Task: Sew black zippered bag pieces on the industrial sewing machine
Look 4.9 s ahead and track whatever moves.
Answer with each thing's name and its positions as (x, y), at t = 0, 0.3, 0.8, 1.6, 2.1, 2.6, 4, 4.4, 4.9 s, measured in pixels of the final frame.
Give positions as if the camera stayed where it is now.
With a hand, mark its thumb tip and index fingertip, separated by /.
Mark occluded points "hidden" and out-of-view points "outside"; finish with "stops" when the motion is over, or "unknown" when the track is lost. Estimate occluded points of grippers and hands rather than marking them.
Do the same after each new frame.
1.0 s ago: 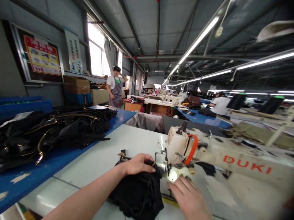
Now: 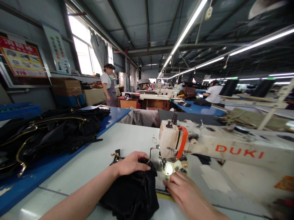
black bag piece with gold zipper: (131, 192) (136, 192) (141, 191) (147, 192) (149, 187) (150, 183) (142, 197) (142, 197) (143, 200)
left hand: (152, 169)/(149, 166) (158, 172)/(156, 169) (160, 174)/(159, 171) (160, 174)/(161, 175) unknown
right hand: (170, 186)/(164, 188) (171, 186)/(168, 191) stops

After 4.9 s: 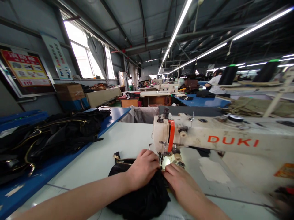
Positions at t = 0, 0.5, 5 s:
black bag piece with gold zipper: (140, 193) (139, 193) (131, 163)
left hand: (158, 169)/(160, 168) (153, 183)/(163, 174) (157, 169)/(163, 166)

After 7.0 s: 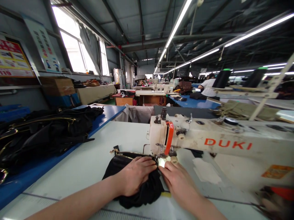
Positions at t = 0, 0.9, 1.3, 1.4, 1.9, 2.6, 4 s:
black bag piece with gold zipper: (134, 180) (134, 181) (134, 180) (133, 181) (131, 177) (133, 174) (134, 180)
right hand: (165, 173)/(160, 173) (165, 176)/(159, 177) (163, 171)/(159, 174) (163, 171)/(159, 174) (162, 167)/(159, 171) (159, 166)/(159, 169) (163, 174)/(159, 174)

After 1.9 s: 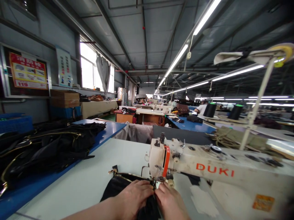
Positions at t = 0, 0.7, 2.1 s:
right hand: (159, 194)/(157, 197) (157, 192)/(156, 196) (161, 200)/(157, 201)

